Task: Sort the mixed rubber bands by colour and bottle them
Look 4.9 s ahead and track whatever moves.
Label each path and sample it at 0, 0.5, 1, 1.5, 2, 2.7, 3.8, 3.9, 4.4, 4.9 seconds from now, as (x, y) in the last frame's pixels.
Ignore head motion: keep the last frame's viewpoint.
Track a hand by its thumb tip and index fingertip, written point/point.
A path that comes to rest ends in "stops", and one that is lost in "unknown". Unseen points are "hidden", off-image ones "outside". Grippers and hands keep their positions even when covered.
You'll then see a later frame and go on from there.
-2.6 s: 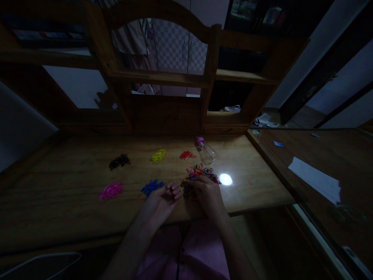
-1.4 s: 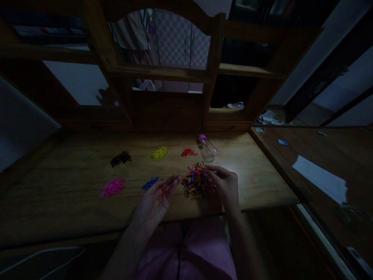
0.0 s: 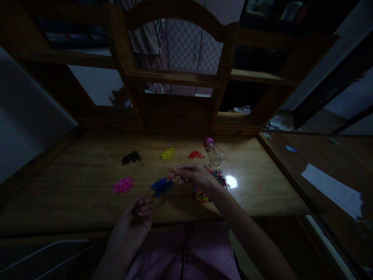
small bunch of red rubber bands: hidden (135, 212) (141, 208) (135, 208) (165, 169) hidden hidden hidden hidden hidden
yellow rubber band: (168, 178) (175, 154) hidden hidden hidden hidden hidden hidden hidden hidden
blue rubber band: hidden hidden hidden hidden hidden hidden (203, 173) (203, 174) (198, 168) (164, 183)
left hand: (146, 201)/(138, 202) (132, 217)/(136, 192) (141, 207)/(150, 197) (142, 210)/(153, 194) (164, 161)/(171, 156) (184, 143)/(190, 146) (204, 175)/(205, 176) (205, 175)/(205, 176) (200, 167)/(201, 170) (164, 184)/(166, 182)
right hand: (177, 170)/(171, 171) (176, 156)/(173, 151) (174, 176)/(174, 175) (187, 164)/(187, 164) (200, 156)/(199, 152) (242, 177)/(238, 178) stops

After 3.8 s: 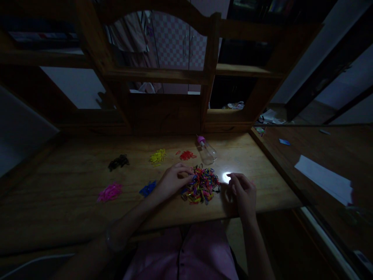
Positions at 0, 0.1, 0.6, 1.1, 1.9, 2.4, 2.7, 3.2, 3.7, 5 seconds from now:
blue rubber band: (193, 174) (193, 175) (187, 169) (153, 187) hidden hidden hidden hidden hidden hidden
left hand: (194, 176)/(195, 177) (195, 176)/(195, 177) (189, 168)/(190, 171) (152, 188)/(155, 186) (198, 199)/(204, 196) (188, 190)/(191, 189) (189, 190)/(191, 191) (188, 190)/(190, 191) (188, 189)/(190, 191) (174, 194)/(171, 208)
right hand: (233, 176)/(229, 177) (233, 176)/(230, 177) (232, 176)/(229, 178) (230, 176)/(227, 178) (229, 177)/(226, 178) (220, 188)/(218, 189) (223, 192)/(226, 184) (223, 191)/(222, 184) (227, 189)/(230, 181) unknown

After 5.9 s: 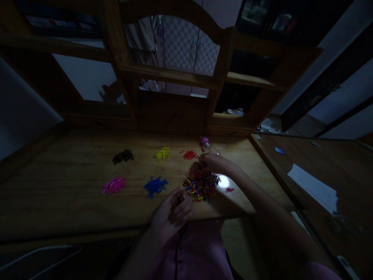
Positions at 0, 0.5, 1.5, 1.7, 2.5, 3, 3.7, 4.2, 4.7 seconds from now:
left hand: (183, 189)/(184, 200) (180, 190)/(184, 181) (101, 146)/(114, 143) (93, 141)/(114, 138) (209, 182)/(207, 179) (207, 181)/(207, 181) (200, 174)/(205, 173) (201, 171)/(200, 172) (200, 190)/(199, 189)
right hand: (205, 167)/(204, 168) (193, 196)/(192, 195) (218, 185)/(216, 191) (226, 186)/(223, 190) (244, 182)/(239, 188) (244, 182)/(239, 189) (243, 183)/(239, 189) (243, 183)/(239, 188) (204, 197)/(201, 196)

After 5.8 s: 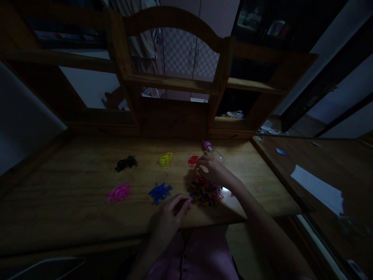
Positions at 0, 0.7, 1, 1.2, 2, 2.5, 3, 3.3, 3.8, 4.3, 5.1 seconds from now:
left hand: (189, 201)/(191, 204) (189, 201)/(192, 203) (189, 201)/(192, 203) (190, 201)/(192, 204) (188, 193)/(190, 191) (199, 186)/(200, 183) (203, 190)/(201, 186) (200, 190)/(199, 185) (203, 193)/(205, 191) (202, 190)/(202, 187) (190, 186)/(191, 183)
right hand: (200, 170)/(197, 170) (206, 183)/(203, 181) (205, 182)/(204, 180) (206, 181)/(205, 180) (213, 186)/(212, 183) (213, 196)/(206, 190) (213, 195)/(205, 189) (211, 191)/(207, 182) (205, 190)/(202, 189) (208, 187)/(206, 189) (201, 159)/(200, 161)

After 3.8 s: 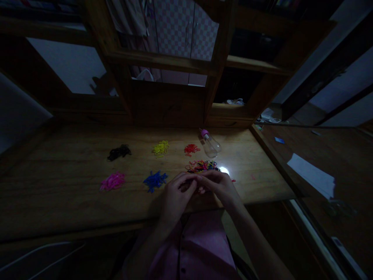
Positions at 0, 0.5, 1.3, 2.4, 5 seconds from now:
left hand: (198, 181)/(200, 179) (197, 178)/(197, 175) (184, 174)/(186, 171) (164, 155)/(167, 151) (138, 154)/(143, 153)
right hand: (200, 178)/(197, 177) (203, 175)/(201, 176) (197, 148)/(196, 150) (197, 200)/(189, 199) (231, 178)/(230, 176)

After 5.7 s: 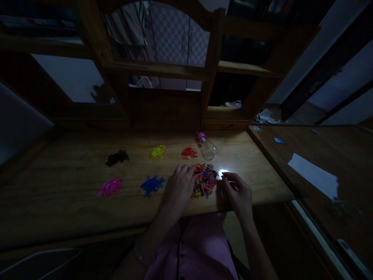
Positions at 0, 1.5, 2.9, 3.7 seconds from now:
left hand: (195, 176)/(198, 170) (191, 173)/(195, 168) (186, 178)/(189, 170) (177, 178)/(176, 167)
right hand: (226, 179)/(224, 176) (222, 178)/(219, 176) (209, 168)/(204, 166) (176, 171)/(176, 168)

